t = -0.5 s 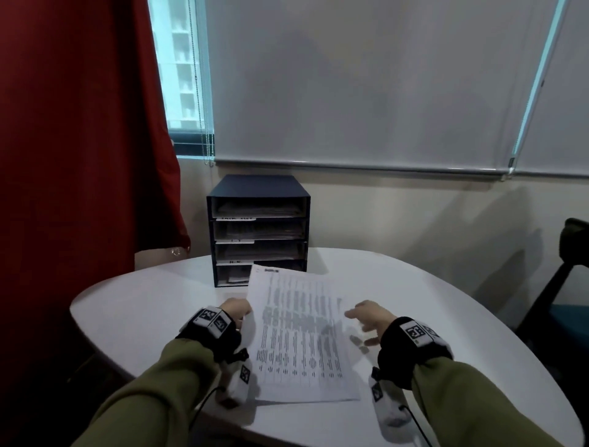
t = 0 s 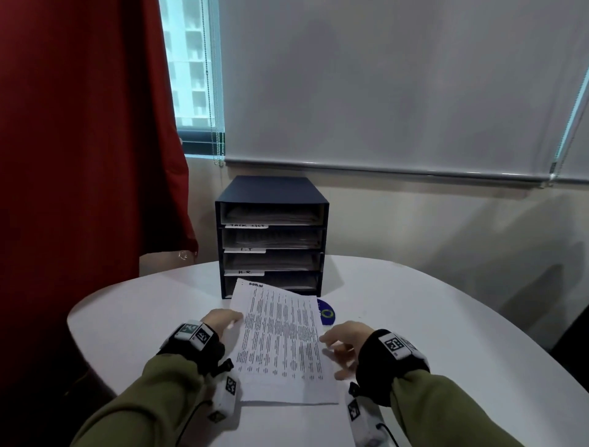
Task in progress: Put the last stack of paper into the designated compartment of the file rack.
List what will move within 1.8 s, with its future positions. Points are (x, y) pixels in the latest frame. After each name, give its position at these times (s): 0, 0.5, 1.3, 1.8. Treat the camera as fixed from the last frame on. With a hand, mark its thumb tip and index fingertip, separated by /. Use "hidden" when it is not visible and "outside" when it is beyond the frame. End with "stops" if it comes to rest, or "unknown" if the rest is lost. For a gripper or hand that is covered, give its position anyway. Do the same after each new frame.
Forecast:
stack of printed white paper: (281, 337) (281, 327) (271, 294) (273, 283)
left hand: (241, 322)/(237, 325) (237, 320)/(229, 326) (234, 306)/(238, 308) (246, 296)/(247, 294)
right hand: (323, 346)/(328, 348) (334, 345)/(327, 341) (309, 317)/(313, 323) (302, 295)/(299, 294)

